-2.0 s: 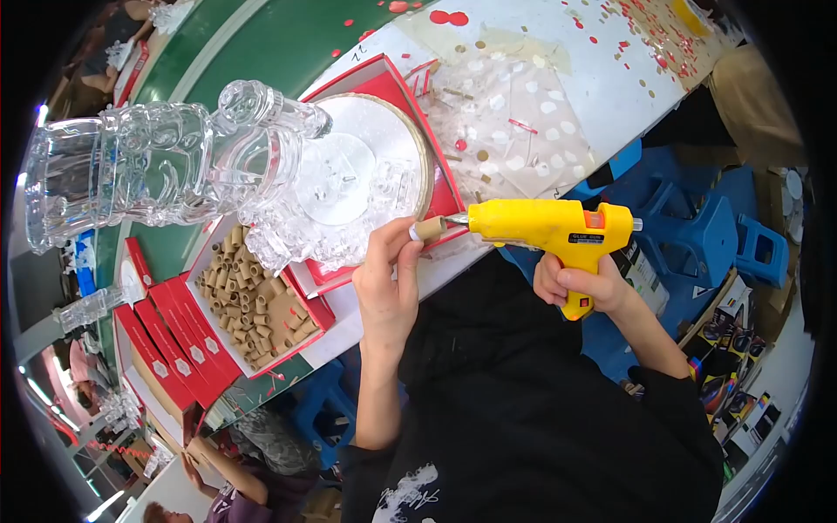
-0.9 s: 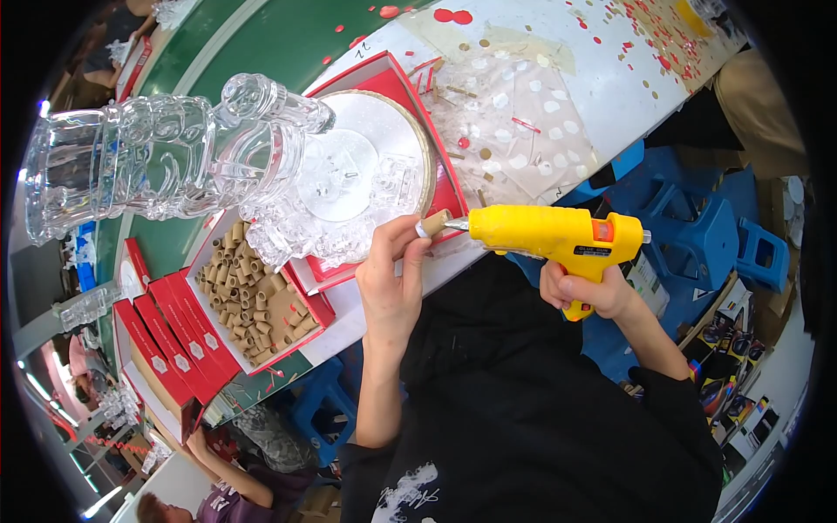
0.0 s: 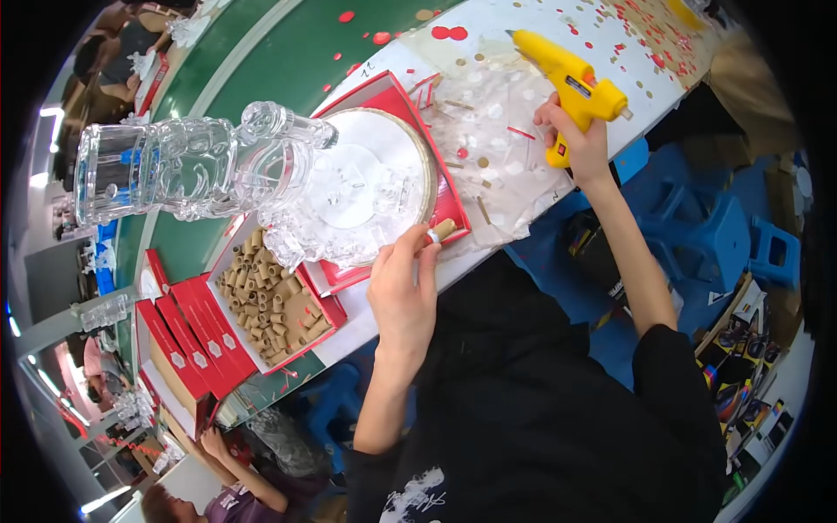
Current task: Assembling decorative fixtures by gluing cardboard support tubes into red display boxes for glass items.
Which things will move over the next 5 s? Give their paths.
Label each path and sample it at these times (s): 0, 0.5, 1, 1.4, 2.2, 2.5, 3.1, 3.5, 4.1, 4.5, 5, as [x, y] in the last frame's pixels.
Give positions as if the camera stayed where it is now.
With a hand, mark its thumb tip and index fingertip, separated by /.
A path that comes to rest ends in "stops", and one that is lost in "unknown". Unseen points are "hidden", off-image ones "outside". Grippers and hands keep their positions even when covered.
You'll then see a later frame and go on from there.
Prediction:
yellow hot glue gun: [573, 84] [576, 86] [580, 83] [576, 83] [576, 86] [583, 91] [585, 90] [604, 94] [598, 81] [600, 81] [575, 84]
small cardboard tube: [443, 230] [454, 225] [459, 223] [451, 228] [407, 255] [339, 157] [278, 95] hidden hidden hidden hidden
clear nutcracker figure with red box base: [288, 177] [288, 177] [288, 177] [288, 177] [288, 177] [214, 100] [208, 100] [195, 103] [172, 165] stops
red display box: [170, 374] [170, 374] [170, 374] [170, 374] [170, 374] [170, 374] [170, 374] [170, 374] [170, 374] [201, 293] [441, 204]
left hand: [432, 245]/[419, 224] [438, 239]/[433, 240] [439, 241]/[445, 224] [447, 242]/[452, 234] [167, 110]/[92, 112] unknown
right hand: [549, 106]/[551, 104] [554, 111]/[555, 107] [557, 111]/[557, 106] [554, 109]/[554, 107] [555, 106]/[555, 101] [562, 111]/[561, 106] [564, 111]/[562, 107] [580, 115]/[576, 108] [576, 105]/[568, 97] [578, 101]/[571, 90] [560, 103]/[561, 102]

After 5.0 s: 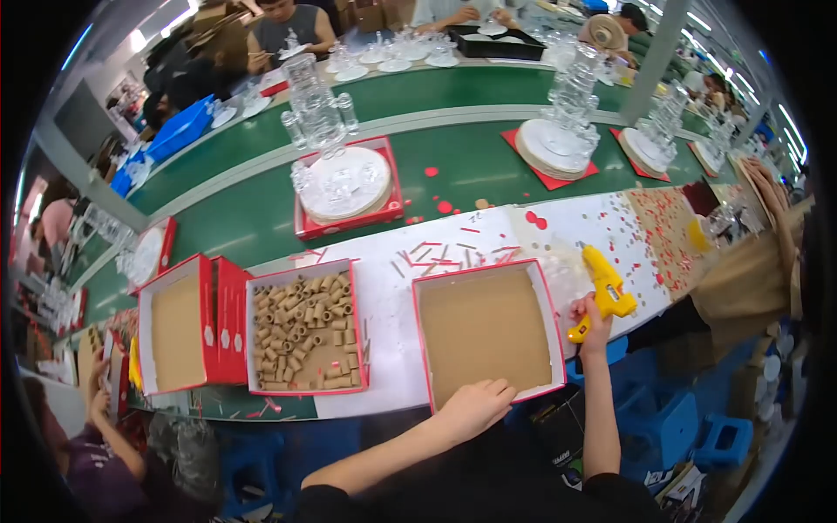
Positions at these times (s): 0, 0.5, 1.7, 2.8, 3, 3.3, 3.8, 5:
yellow hot glue gun: [604, 286] [597, 279] [505, 301] [568, 283] [571, 282] [572, 283] [553, 330] [534, 371]
left hand: [505, 408]/[501, 400] [467, 378]/[465, 363] [446, 362]/[450, 360] stops
right hand: [589, 297]/[589, 296] [580, 302]/[583, 286] [495, 330]/[499, 326] [558, 308]/[563, 308] [559, 307]/[564, 309] [559, 309]/[562, 307] [544, 362]/[543, 352] [530, 407]/[525, 394]

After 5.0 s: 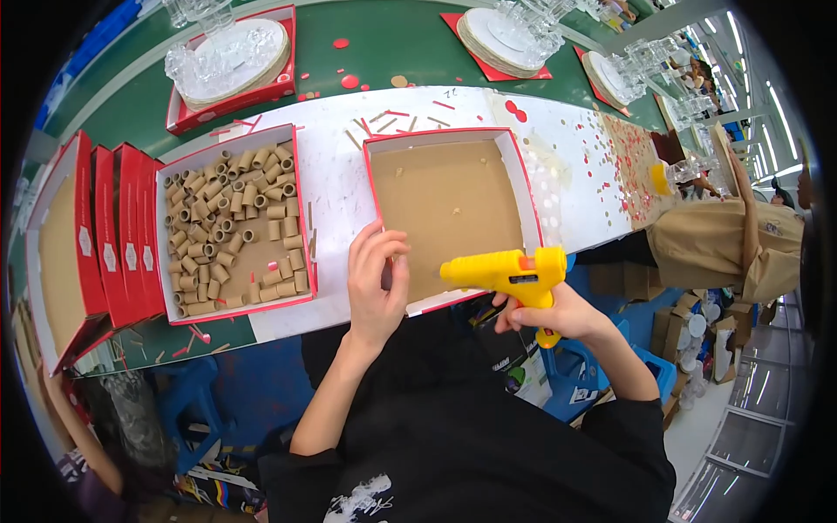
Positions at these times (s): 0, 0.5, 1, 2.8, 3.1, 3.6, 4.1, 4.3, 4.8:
yellow hot glue gun: [514, 275] [504, 275] [508, 274] [576, 270] [575, 271] [575, 182] stops
clear nutcracker figure with round base: [521, 24] [521, 24] [521, 24] [521, 24] [521, 24] [521, 24] [521, 24] [521, 24] outside
right hand: [512, 317]/[502, 301] [502, 316]/[500, 307] [504, 314]/[503, 307] [563, 301]/[567, 299] [570, 304]/[570, 292] [584, 195]/[573, 206] [595, 209]/[595, 215] [596, 214]/[595, 220] [588, 200]/[588, 207]

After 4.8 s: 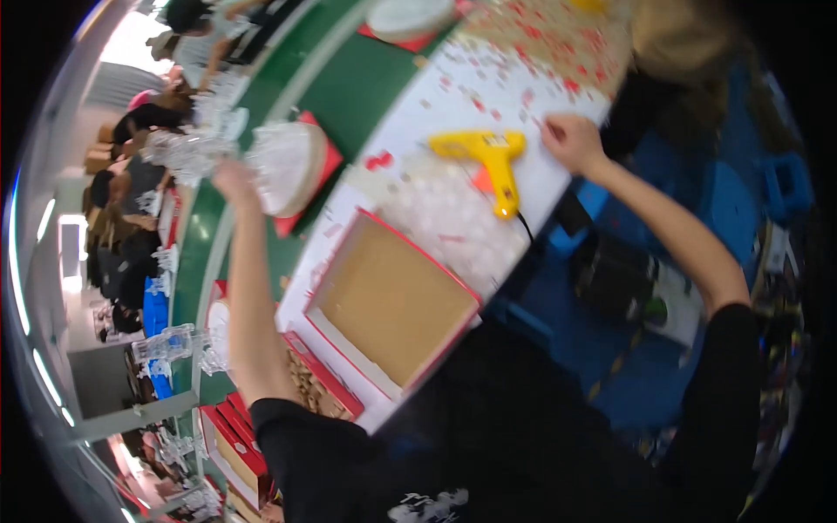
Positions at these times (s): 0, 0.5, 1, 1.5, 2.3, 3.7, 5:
clear nutcracker figure with round base: [238, 160] [228, 286] [294, 329] [293, 310] [289, 295] [383, 267] [362, 261]
left hand: [220, 161]/[229, 161] [163, 322]/[201, 268] [249, 366]/[262, 296] [259, 348]/[273, 284] [279, 328]/[285, 308] [376, 277]/[375, 262] [405, 382]/[401, 372]
right hand: [543, 131]/[553, 134] [551, 127]/[560, 130] [549, 125]/[558, 128] [554, 123]/[560, 127] [544, 123]/[552, 126] [381, 274]/[368, 263] [481, 303]/[472, 298]

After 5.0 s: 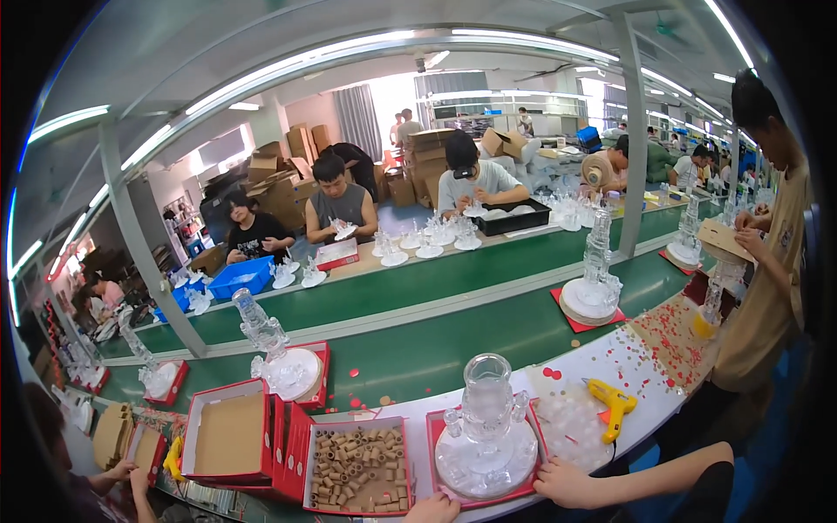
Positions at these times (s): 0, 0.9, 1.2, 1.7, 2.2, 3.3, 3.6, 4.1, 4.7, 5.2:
yellow hot glue gun: [613, 401] [613, 401] [613, 401] [613, 401] [613, 401] [614, 400] [616, 400] [609, 426] [553, 471] [527, 508]
red display box: [487, 455] [487, 455] [480, 469] [476, 508] [461, 506] [473, 454] stops
clear nutcracker figure with round base: [487, 421] [487, 422] [502, 453] [536, 512] [536, 485] [469, 410] stops
red display box: [228, 434] [228, 434] [228, 434] [228, 434] [205, 429] [207, 423] stops
small cardboard tube: hidden hidden hidden hidden hidden hidden hidden [377, 486] [411, 513] [434, 513]
left hand: [448, 519]/[449, 511] [464, 522]/[464, 506] outside/[423, 519] [142, 467]/[144, 467] [191, 478]/[185, 469] [391, 487]/[386, 475] [388, 489]/[385, 476] [385, 492]/[382, 480] [418, 520]/[411, 506] [431, 516]/[430, 503]
right hand: [547, 492]/[543, 486] [503, 408]/[504, 357] [512, 476]/[507, 424] outside/[525, 496] [595, 478]/[569, 434] [611, 424]/[624, 422] [610, 423]/[629, 425] [603, 444]/[598, 431] [560, 512]/[537, 493] outside

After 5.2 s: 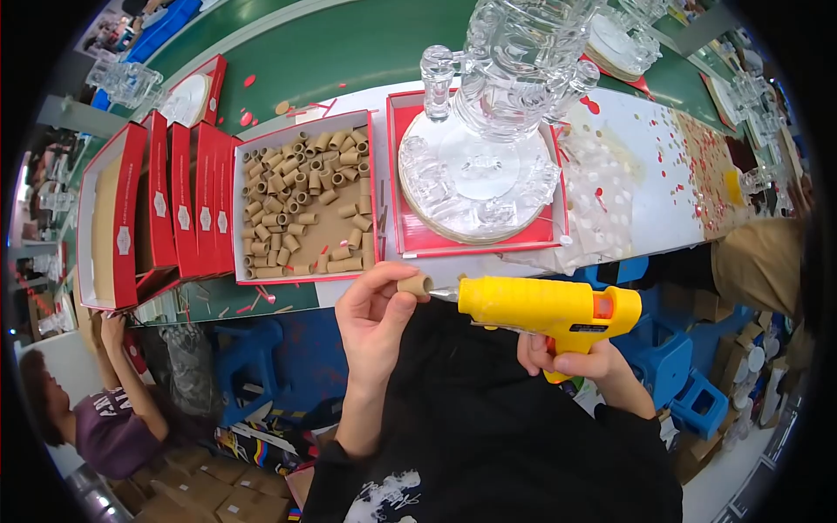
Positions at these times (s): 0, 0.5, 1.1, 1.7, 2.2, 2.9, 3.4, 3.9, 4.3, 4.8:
yellow hot glue gun: [560, 311] [562, 308] [559, 308] [639, 212] [626, 203] stops
small cardboard tube: [415, 286] [421, 287] [416, 288] [417, 279] [545, 300] hidden hidden hidden hidden hidden
left hand: [411, 293]/[408, 266] [426, 305]/[416, 273] [419, 305]/[403, 281] [416, 294]/[412, 265] [544, 314]/[549, 287] [551, 257]/[542, 210] [563, 252]/[565, 240] [564, 244]/[570, 227] [560, 241]/[571, 226] [552, 247]/[558, 230]
right hand: [557, 369]/[536, 348] [556, 365]/[538, 344] [556, 363]/[539, 343] [638, 228]/[626, 217] [573, 308]/[564, 282] [611, 230]/[600, 214] [596, 237]/[583, 224] [592, 235]/[567, 223] [593, 234]/[565, 226] [596, 243]/[596, 227]

